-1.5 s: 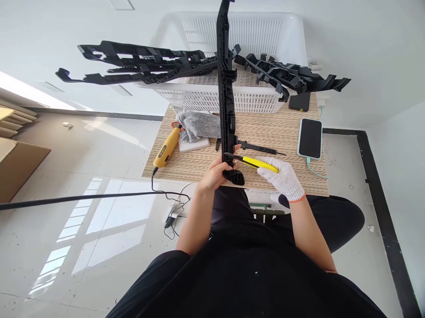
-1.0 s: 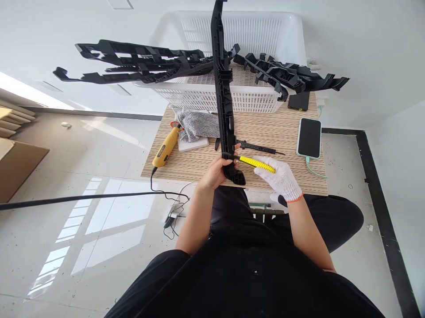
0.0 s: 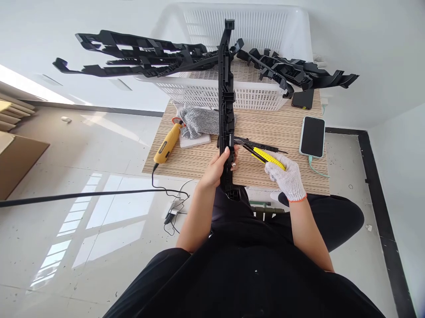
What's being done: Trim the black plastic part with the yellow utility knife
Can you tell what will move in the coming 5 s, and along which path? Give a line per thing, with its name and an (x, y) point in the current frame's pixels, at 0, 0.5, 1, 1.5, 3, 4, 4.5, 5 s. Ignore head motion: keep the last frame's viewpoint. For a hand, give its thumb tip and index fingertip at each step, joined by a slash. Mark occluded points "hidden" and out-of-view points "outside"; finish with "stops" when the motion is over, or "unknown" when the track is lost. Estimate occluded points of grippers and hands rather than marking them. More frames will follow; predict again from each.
long black plastic bracket: (226, 110) (223, 113) (235, 108) (239, 109) (240, 110) (235, 110) (236, 111) (237, 124)
yellow utility knife: (263, 155) (264, 156) (259, 162) (259, 164) (264, 158) (261, 160) (260, 157) (277, 164)
left hand: (231, 148)/(237, 150) (225, 148)/(234, 150) (220, 142)/(236, 148) (209, 140)/(239, 149) (214, 140)/(239, 145) (228, 145)/(240, 145) (231, 149)/(223, 139) (305, 152)/(311, 145)
right hand: (265, 163)/(262, 153) (266, 163)/(262, 153) (258, 169)/(258, 161) (259, 170)/(259, 162) (262, 165)/(262, 160) (261, 166)/(261, 159) (261, 163)/(262, 158) (263, 161)/(261, 158)

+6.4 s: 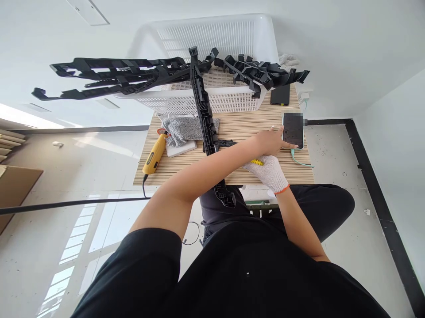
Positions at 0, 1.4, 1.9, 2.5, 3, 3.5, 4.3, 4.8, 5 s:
long black plastic bracket: (207, 125) (207, 125) (207, 125) (207, 125) (208, 133) (217, 122) (215, 126) (219, 127) (221, 132)
yellow utility knife: (255, 162) hidden hidden (242, 159) (247, 152) (244, 157) (247, 154) (257, 149) (256, 149)
left hand: (275, 148)/(297, 146) (307, 129)/(296, 112) (307, 125)/(295, 110) (194, 170)/(189, 156) (218, 152)/(222, 151) (202, 138)/(227, 143) (216, 146)/(229, 142) (217, 119)/(231, 128) (217, 125)/(229, 127)

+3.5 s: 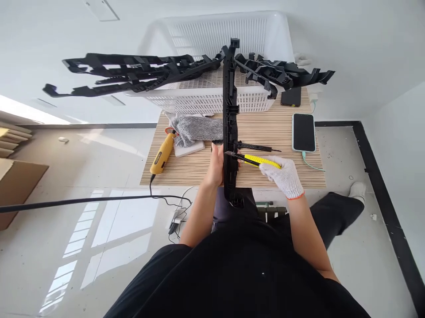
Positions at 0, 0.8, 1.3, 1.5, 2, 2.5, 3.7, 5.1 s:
long black plastic bracket: (230, 124) (228, 128) (231, 129) (233, 133) (239, 143) stops
yellow utility knife: (255, 160) (258, 157) (269, 152) (267, 152) (268, 161) (267, 163) (264, 164) (262, 163)
left hand: (213, 140)/(238, 144) (228, 148)/(239, 143) (229, 121)/(243, 130) (230, 127)/(240, 129) (236, 150)/(244, 145) (229, 149)/(242, 156) (222, 146)/(242, 154) (228, 147)/(240, 153)
right hand: (257, 166)/(256, 163) (259, 162)/(259, 158) (274, 156)/(272, 155) (273, 158)/(270, 157) (270, 165)/(269, 162) (268, 167)/(267, 162) (270, 164)/(263, 155) (260, 170)/(265, 162)

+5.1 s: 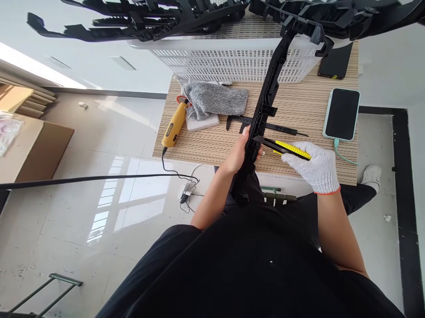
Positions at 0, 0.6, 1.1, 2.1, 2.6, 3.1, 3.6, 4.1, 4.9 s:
long black plastic bracket: (260, 119) (259, 119) (259, 119) (259, 118) (259, 116) (251, 112) (247, 113) (250, 122) (263, 118)
yellow utility knife: (284, 148) (283, 148) (284, 148) (291, 154) (276, 143) (285, 141) (296, 139) (293, 152) (288, 146)
left hand: (248, 123)/(260, 133) (248, 123)/(261, 131) (247, 122)/(261, 129) (249, 130)/(259, 134) (249, 125)/(259, 122) (252, 125)/(256, 129) (245, 123)/(253, 132) (249, 127)/(261, 123) (251, 125)/(266, 135)
right hand: (282, 155)/(287, 147) (281, 156)/(284, 150) (282, 154)/(286, 148) (286, 159)/(285, 144) (271, 152)/(279, 142) unknown

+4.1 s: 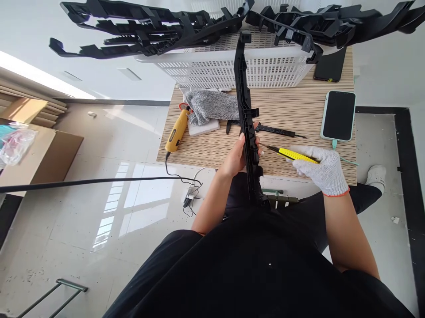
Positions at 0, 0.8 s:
long black plastic bracket: (248, 125) (260, 122)
left hand: (247, 131)/(258, 126) (249, 129)/(265, 138)

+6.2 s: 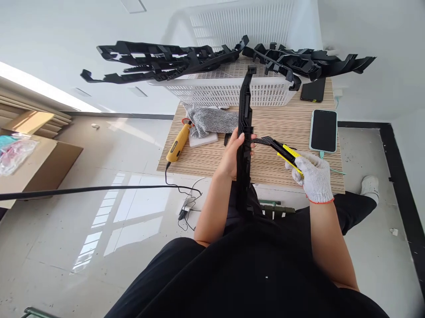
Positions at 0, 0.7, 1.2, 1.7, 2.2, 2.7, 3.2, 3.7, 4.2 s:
long black plastic bracket: (244, 146) (244, 177) (230, 173) (226, 167) (219, 168) (224, 166) (232, 168) (234, 167) (233, 165)
yellow utility knife: (286, 155) (288, 155) (287, 155) (287, 154) (269, 141) (271, 139) (263, 145) (265, 146) (269, 142)
left hand: (246, 133)/(249, 126) (241, 130)/(252, 125) (227, 122)/(240, 113) (225, 123)/(238, 117) (214, 128)/(228, 127) (218, 125)/(239, 126) (246, 150)/(250, 149) (253, 157)/(247, 158) (251, 156)/(246, 156)
right hand: (295, 156)/(288, 154) (294, 158)/(290, 154) (294, 157)/(290, 155) (294, 157)/(290, 154) (275, 145)/(271, 141) (266, 152)/(270, 134) (265, 153)/(266, 138) (266, 152)/(265, 139) (270, 150)/(271, 135)

